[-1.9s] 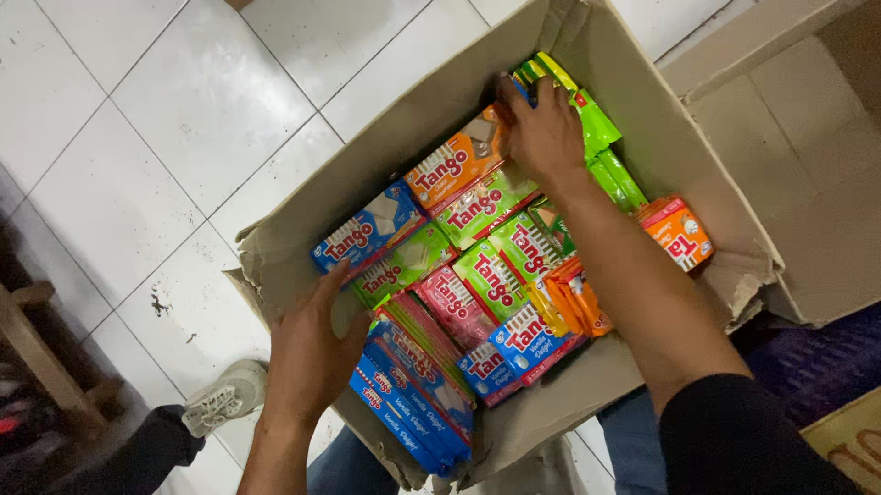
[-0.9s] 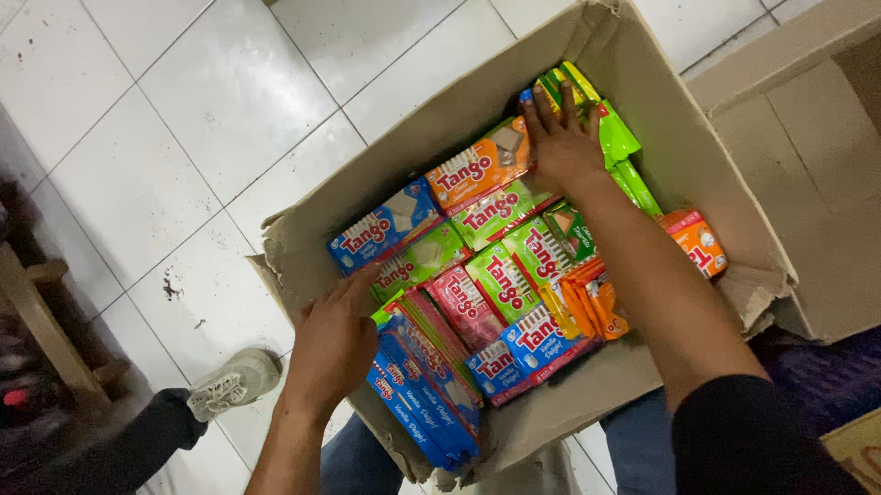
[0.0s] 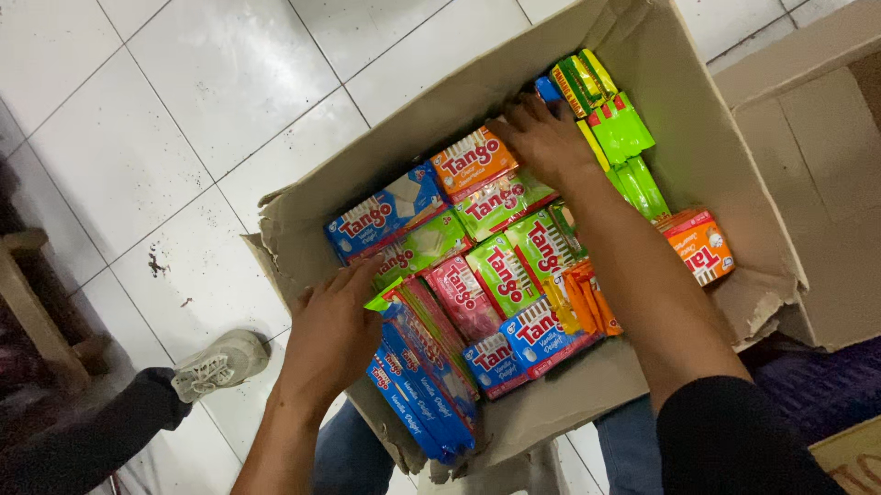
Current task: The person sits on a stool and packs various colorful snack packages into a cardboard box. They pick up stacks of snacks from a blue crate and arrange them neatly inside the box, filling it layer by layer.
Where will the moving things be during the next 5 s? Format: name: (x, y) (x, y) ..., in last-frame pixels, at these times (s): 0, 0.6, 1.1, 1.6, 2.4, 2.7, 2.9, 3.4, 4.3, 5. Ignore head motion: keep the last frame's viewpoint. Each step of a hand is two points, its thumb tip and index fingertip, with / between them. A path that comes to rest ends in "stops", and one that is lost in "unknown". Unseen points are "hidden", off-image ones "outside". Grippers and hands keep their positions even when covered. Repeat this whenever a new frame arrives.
stack of blue Tango wafer packs: (420, 386) (420, 386) (410, 383) (397, 368) (392, 296) (436, 261) (414, 257) (404, 264) (396, 265) (417, 250)
left hand: (367, 314)/(385, 259) (351, 312)/(371, 265) (338, 305)/(332, 259) (325, 307)/(332, 259) (342, 316)/(328, 262) (336, 278)/(288, 219) (325, 284)/(293, 227) (306, 292)/(291, 238) (308, 298)/(301, 254) (312, 304)/(308, 256)
right hand: (510, 148)/(493, 126) (449, 254)/(449, 231) (422, 375)/(409, 330) (368, 420)/(397, 338) (391, 340)/(350, 320) (463, 295)/(398, 251) (432, 290)/(378, 259) (435, 285)/(394, 265) (433, 286)/(378, 269) (416, 284)/(398, 275)

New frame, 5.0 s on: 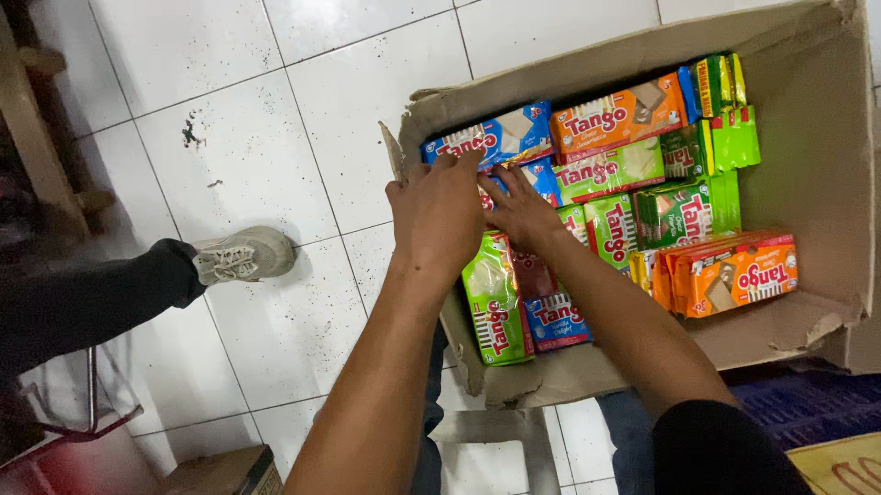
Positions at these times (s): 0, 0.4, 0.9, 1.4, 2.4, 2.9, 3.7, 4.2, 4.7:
light green Tango wafer pack: (494, 297) (494, 297) (494, 297) (494, 297) (494, 297) (494, 297) (514, 295) (647, 178) (639, 181)
left hand: (471, 204)/(476, 156) (461, 201)/(471, 161) (457, 204)/(474, 160) (453, 208)/(478, 171) (468, 209)/(494, 171) (476, 213)/(500, 175) (478, 220)/(500, 179) stops
right hand: (497, 226)/(484, 212) (513, 228)/(506, 176) (526, 193)/(509, 166) (489, 189)/(491, 155) (591, 153)/(596, 111) (611, 148)/(615, 109) (499, 326)/(548, 260) (612, 163)/(683, 193) (612, 161)/(641, 199)

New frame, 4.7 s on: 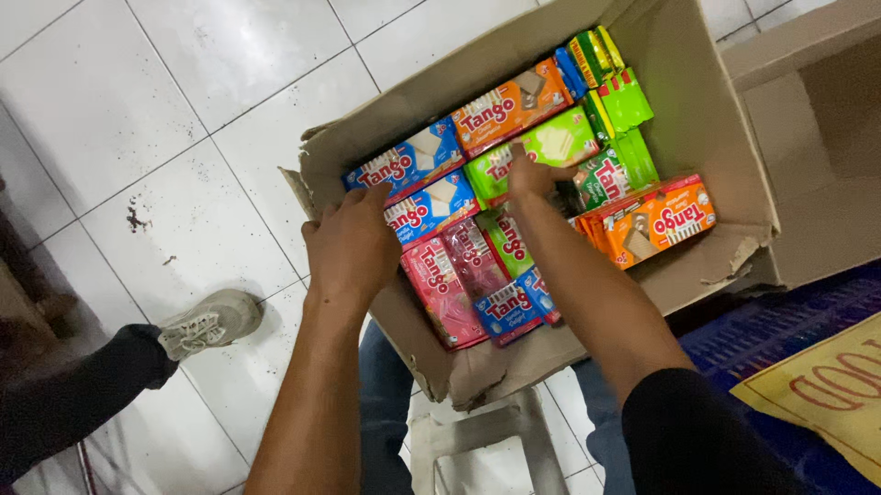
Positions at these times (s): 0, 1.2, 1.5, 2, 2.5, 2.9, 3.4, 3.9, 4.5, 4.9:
blue Tango wafer pack: (507, 311) (507, 311) (508, 313) (505, 313) (475, 319) (438, 287) stops
blue Tango wafer pack: (541, 293) (541, 293) (541, 293) (541, 293) (541, 293) (541, 293) (538, 293) (446, 243) (414, 215) (420, 194)
stack of orange Tango wafer packs: (652, 221) (652, 221) (652, 221) (652, 221) (652, 221) (652, 221) (652, 221) (652, 221) (535, 237) (548, 179)
left hand: (379, 234)/(386, 190) (385, 227)/(398, 182) (387, 230)/(397, 183) (390, 231)/(403, 188) (391, 230)/(402, 185) (384, 229)/(398, 182) (418, 236)/(444, 189) (430, 235)/(435, 193) (425, 239)/(429, 194) (415, 230)/(411, 184)
right hand: (506, 143)/(548, 171) (453, 307)/(459, 272) (516, 285)/(513, 271) (522, 302)/(516, 284) (481, 310)/(472, 292) (470, 286)/(457, 262) (531, 307)/(508, 290) (450, 223)/(451, 227) (524, 255)/(484, 236) (548, 204)/(537, 128)

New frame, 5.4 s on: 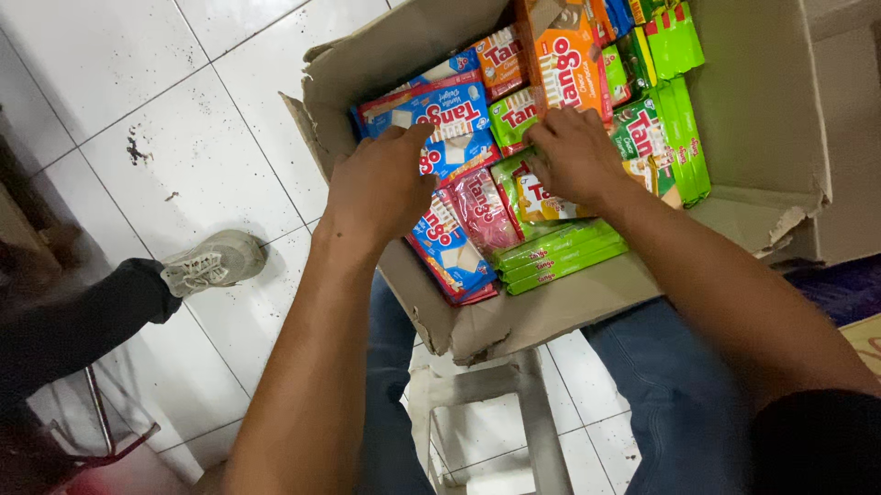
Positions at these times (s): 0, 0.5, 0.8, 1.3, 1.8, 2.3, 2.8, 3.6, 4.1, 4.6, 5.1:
stack of orange Tango wafer packs: (567, 58) (564, 53) (549, 71) (545, 74) (545, 74) (545, 74) (545, 74) (545, 74) (534, 64) (540, 189) (560, 203)
yellow and white Tango wafer pack: (585, 190) (585, 190) (585, 190) (594, 193) (589, 187) (589, 187) (589, 187) (637, 102) (650, 82) stops
stack of light green Tango wafer packs: (562, 256) (562, 256) (562, 256) (562, 256) (566, 255) (483, 161) (418, 96) (424, 93) (423, 92) (423, 94) (411, 96)
left hand: (430, 178)/(430, 124) (437, 182)/(439, 127) (453, 180)/(455, 129) (446, 177)/(468, 140) (428, 174)/(453, 141) (377, 160)/(399, 116) (401, 163)/(417, 113) (414, 164)/(428, 113) (421, 169)/(430, 144) (422, 167)/(431, 129) (421, 165)/(431, 134)
right hand: (530, 164)/(533, 139) (544, 131)/(588, 67) (546, 163)/(596, 79) (524, 242)/(522, 212) (537, 282)/(510, 250) (495, 106)/(488, 104) (494, 216)/(479, 182) (598, 117)/(628, 46) (524, 126)/(558, 28) (529, 222)/(565, 153) (550, 226)/(527, 220)

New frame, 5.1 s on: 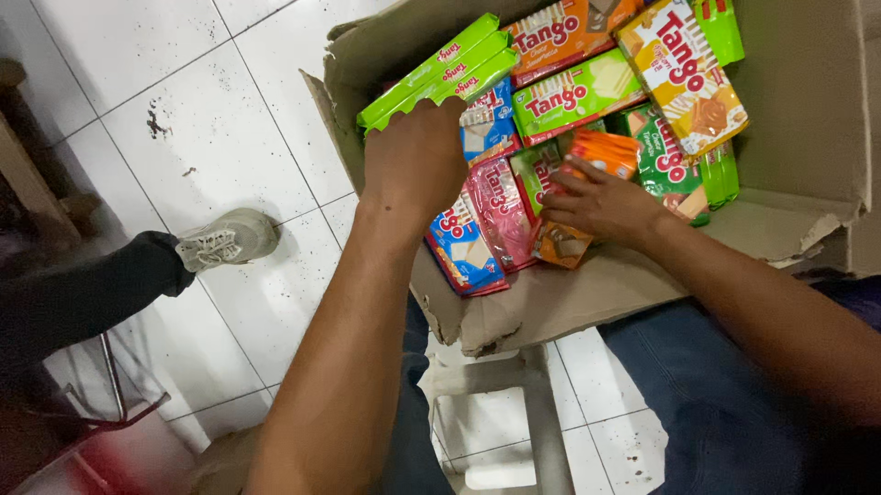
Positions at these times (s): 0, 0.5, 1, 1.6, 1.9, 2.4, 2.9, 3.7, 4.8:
blue Tango wafer pack: (461, 242) (461, 242) (461, 242) (455, 237) (468, 235) (573, 194) (558, 191) (591, 205) (591, 205)
stack of orange Tango wafer packs: (584, 197) (530, 208) (509, 215) (555, 230) stops
stack of light green Tango wafer packs: (440, 74) (440, 79) (443, 78) (452, 74) (462, 70) (471, 82) (471, 82) (484, 95) (611, 168)
left hand: (445, 149)/(457, 116) (451, 151)/(459, 121) (455, 148)/(463, 123) (435, 138)/(443, 98) (456, 138)/(472, 102) (550, 169)/(570, 145) (569, 158)/(597, 127) (429, 74)/(448, 54) (541, 150)/(551, 105)
right hand: (571, 220)/(548, 212) (502, 240)/(536, 174) (497, 230)/(536, 196) (451, 253)/(464, 189) (465, 236)/(482, 205) (577, 197)/(591, 171) (574, 215)/(574, 175) (450, 119)/(428, 83) (578, 219)/(627, 187)

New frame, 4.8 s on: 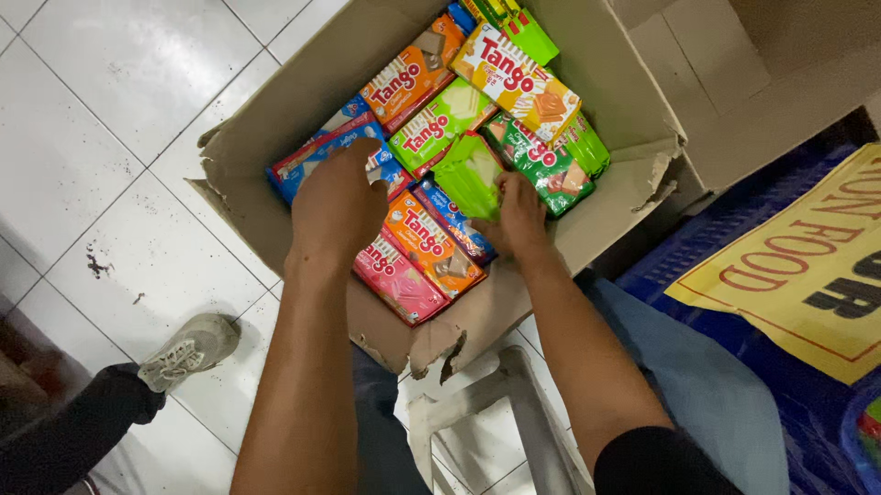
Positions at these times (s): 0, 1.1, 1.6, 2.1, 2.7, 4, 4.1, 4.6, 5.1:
stack of light green Tango wafer packs: (471, 176) (384, 280) (384, 280) (384, 280) (384, 280) (393, 228) (417, 217) (397, 181) (502, 182)
left hand: (375, 184)/(374, 147) (372, 187)/(365, 149) (377, 187)/(369, 146) (376, 187)/(368, 149) (363, 192)/(357, 152) (331, 199)/(321, 161) (385, 231)/(357, 176) (409, 195)/(374, 133) (434, 173)/(373, 130)
right hand: (472, 226)/(498, 187) (523, 180)/(556, 146) (532, 199)/(569, 128) (536, 195)/(568, 136) (528, 200)/(567, 137) (375, 243)/(427, 183) (420, 209)/(458, 209) (394, 240)/(479, 163) (475, 209)/(506, 147)

